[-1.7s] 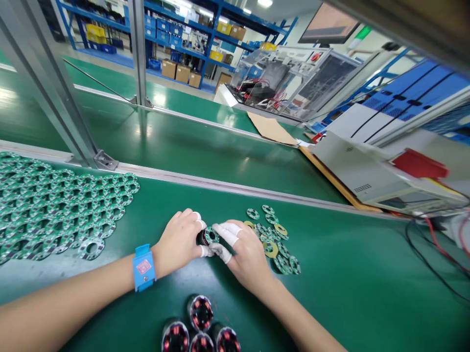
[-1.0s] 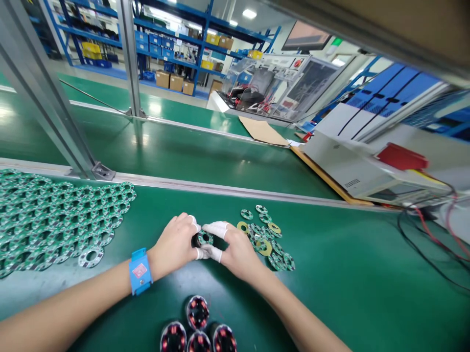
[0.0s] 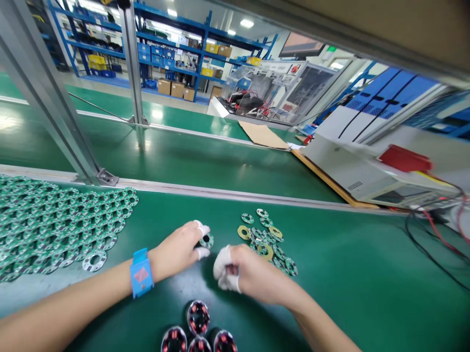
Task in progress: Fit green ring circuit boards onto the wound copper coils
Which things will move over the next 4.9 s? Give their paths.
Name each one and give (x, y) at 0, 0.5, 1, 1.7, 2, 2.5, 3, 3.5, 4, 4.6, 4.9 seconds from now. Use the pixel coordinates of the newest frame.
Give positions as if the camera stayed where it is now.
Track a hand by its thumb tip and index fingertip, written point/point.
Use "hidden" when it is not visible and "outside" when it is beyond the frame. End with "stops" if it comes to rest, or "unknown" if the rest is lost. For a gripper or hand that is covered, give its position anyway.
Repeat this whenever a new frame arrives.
wound copper coil: (205, 243) (50, 157) stops
green ring circuit board: (206, 240) (47, 152) stops
wound copper coil: (198, 318) (206, 250) (200, 244) (200, 245) (198, 249) (195, 244) (194, 244) (194, 242) (203, 247) (200, 243) (182, 171)
green ring circuit board: (248, 218) (248, 218) (248, 218) (218, 224) (206, 231) (198, 240) (198, 240) (198, 238) (205, 242) (201, 239) (181, 168)
left hand: (202, 238)/(206, 229) (181, 220)/(193, 198) (195, 252)/(210, 241) (203, 227)/(206, 228) (203, 227)/(201, 243) (201, 256)/(193, 244) (205, 252)/(193, 243) (201, 253)/(192, 244) (195, 252)/(200, 254) (200, 262)/(207, 250) (188, 178)/(188, 174)
right hand: (221, 277)/(210, 279) (206, 268)/(198, 246) (208, 265)/(200, 268) (221, 226)/(217, 218) (206, 239)/(208, 222) (204, 250)/(200, 233) (206, 249)/(201, 232) (199, 249)/(195, 234) (207, 253)/(199, 234) (221, 265)/(209, 270) (196, 336)/(165, 324)

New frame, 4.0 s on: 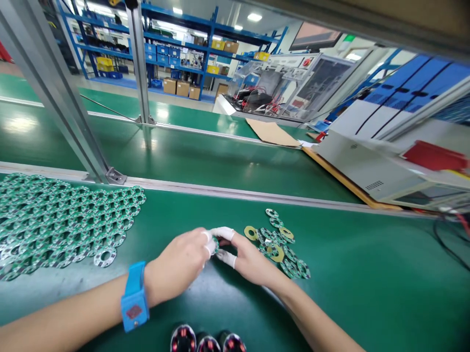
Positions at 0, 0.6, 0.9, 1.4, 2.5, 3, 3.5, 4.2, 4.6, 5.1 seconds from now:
wound copper coil: (213, 247) (209, 242) (190, 169) (67, 161) stops
green ring circuit board: (214, 242) (211, 239) (190, 166) (65, 156) stops
wound copper coil: (183, 339) (183, 339) (183, 339) (204, 249) (200, 241) (201, 242) (198, 238) (201, 239) (203, 240) (204, 245)
green ring circuit board with yellow back: (251, 233) (251, 233) (251, 233) (251, 233) (251, 233) (251, 233) (251, 233) (251, 233) (251, 233) (238, 221)
left hand: (203, 252)/(208, 254) (209, 262)/(215, 250) (196, 177)/(195, 173) (182, 231)/(200, 212) (197, 250)/(205, 238) (193, 246)/(203, 238) (193, 245)/(200, 235) (190, 247)/(204, 247) (203, 254)/(207, 235) (200, 227)/(207, 222)
right hand: (215, 253)/(207, 234) (230, 266)/(218, 270) (204, 336)/(174, 323) (210, 261)/(199, 243) (205, 266)/(200, 257) (211, 249)/(206, 250) (204, 252)/(206, 248) (211, 250)/(210, 257) (222, 241)/(218, 238) (238, 231)/(233, 217)

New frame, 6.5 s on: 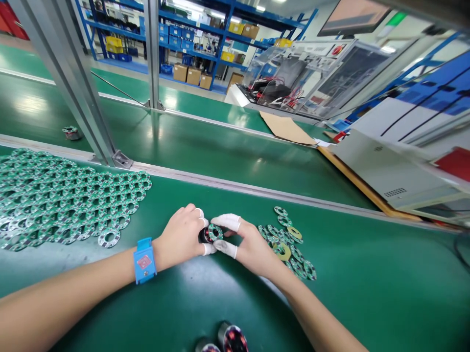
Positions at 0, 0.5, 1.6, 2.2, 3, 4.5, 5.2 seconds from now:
wound copper coil: (206, 236) (207, 235) (224, 240) (225, 238) (70, 131) stops
green ring circuit board with yellow back: (214, 232) (215, 231) (227, 233) (228, 236) (67, 125) stops
wound copper coil: (234, 338) (234, 338) (234, 338) (234, 338) (220, 239) (221, 238) (212, 236)
green ring circuit board: hidden hidden hidden hidden hidden (234, 223) (222, 234)
left hand: (214, 247)/(203, 234) (216, 243)/(202, 236) (208, 248)/(210, 252) (215, 242)/(221, 226) (212, 249)/(226, 212) (223, 227)/(219, 241) (220, 250)/(209, 234)
right hand: (215, 241)/(209, 223) (218, 239)/(213, 222) (217, 246)/(210, 223) (245, 310)/(223, 304) (234, 241)/(223, 228) (235, 223)/(229, 223) (223, 240)/(219, 225)

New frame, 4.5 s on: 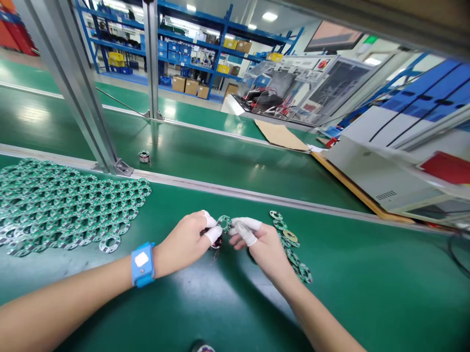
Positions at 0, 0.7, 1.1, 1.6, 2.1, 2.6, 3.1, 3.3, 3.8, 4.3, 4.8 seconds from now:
wound copper coil: (215, 240) (208, 239) (207, 241) (208, 240) (219, 243) (208, 196) (175, 167) stops
green ring circuit board: (224, 223) (216, 235) (212, 236) (214, 237) (221, 237) (209, 190) (175, 163) stops
wound copper coil: (203, 348) (203, 348) (203, 348) (203, 348) (203, 348) (211, 280) (215, 237) (214, 240) (211, 238) (210, 235) (208, 234)
left hand: (218, 230)/(215, 244) (217, 254)/(207, 239) (214, 253)/(204, 239) (211, 252)/(204, 240) (213, 255)/(211, 259) (206, 201)/(206, 196) (207, 249)/(222, 215) (211, 251)/(224, 222) (210, 245)/(219, 238) (210, 243)/(212, 231) (209, 242)/(211, 233)
right hand: (229, 226)/(224, 226) (219, 243)/(215, 229) (220, 243)/(215, 229) (214, 244)/(210, 230) (217, 247)/(212, 233) (224, 347)/(194, 351) (227, 245)/(216, 224) (219, 249)/(211, 236) (214, 275)/(208, 272) (219, 244)/(219, 255) (218, 252)/(219, 262)

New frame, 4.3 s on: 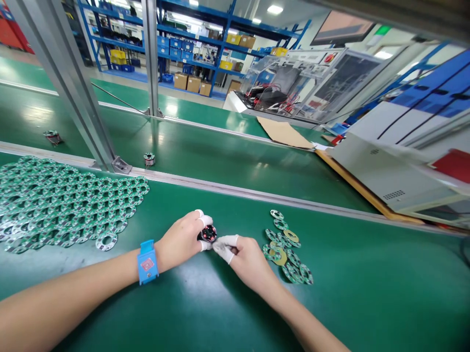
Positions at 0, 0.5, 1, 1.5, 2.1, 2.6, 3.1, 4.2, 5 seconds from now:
wound copper coil: (209, 234) (207, 233) (210, 237) (209, 234) (208, 234) (206, 235) (207, 235) (203, 172) (166, 162)
green ring circuit board: (277, 214) (277, 214) (279, 214) (223, 230) (215, 231) (212, 232) (212, 233) (205, 167) (166, 157)
left hand: (208, 241)/(211, 230) (207, 240)/(209, 231) (204, 245)/(218, 232) (219, 228)/(217, 239) (215, 250)/(205, 235) (214, 246)/(203, 238) (209, 248)/(210, 231) (204, 182)/(202, 182) (215, 271)/(224, 236)
right hand: (216, 243)/(216, 254) (216, 250)/(217, 261) (279, 213)/(280, 214) (222, 235)/(218, 223) (219, 239)/(214, 225) (218, 239)/(213, 224) (211, 239)/(208, 225) unknown

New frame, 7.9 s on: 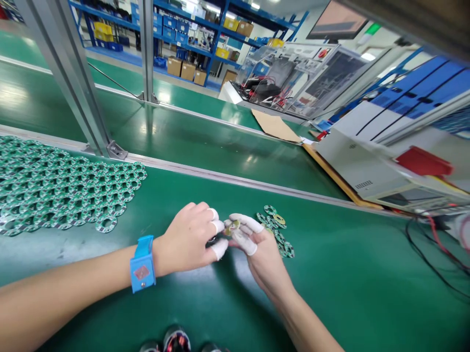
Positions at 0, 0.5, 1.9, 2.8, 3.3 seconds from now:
wound copper coil: (212, 241) (212, 236) (203, 230) (213, 236) (178, 150)
green ring circuit board: (230, 229) (229, 230) (210, 228) (213, 231) (178, 147)
wound copper coil: (177, 341) (177, 341) (177, 341) (177, 341) (220, 318)
left hand: (222, 235)/(217, 234) (220, 226)/(219, 239) (206, 242)/(199, 232) (207, 245)/(208, 243) (186, 154)/(185, 148)
right hand: (231, 231)/(227, 219) (227, 240)/(228, 220) (209, 236)/(208, 221) (224, 241)/(219, 232) (221, 319)/(209, 322)

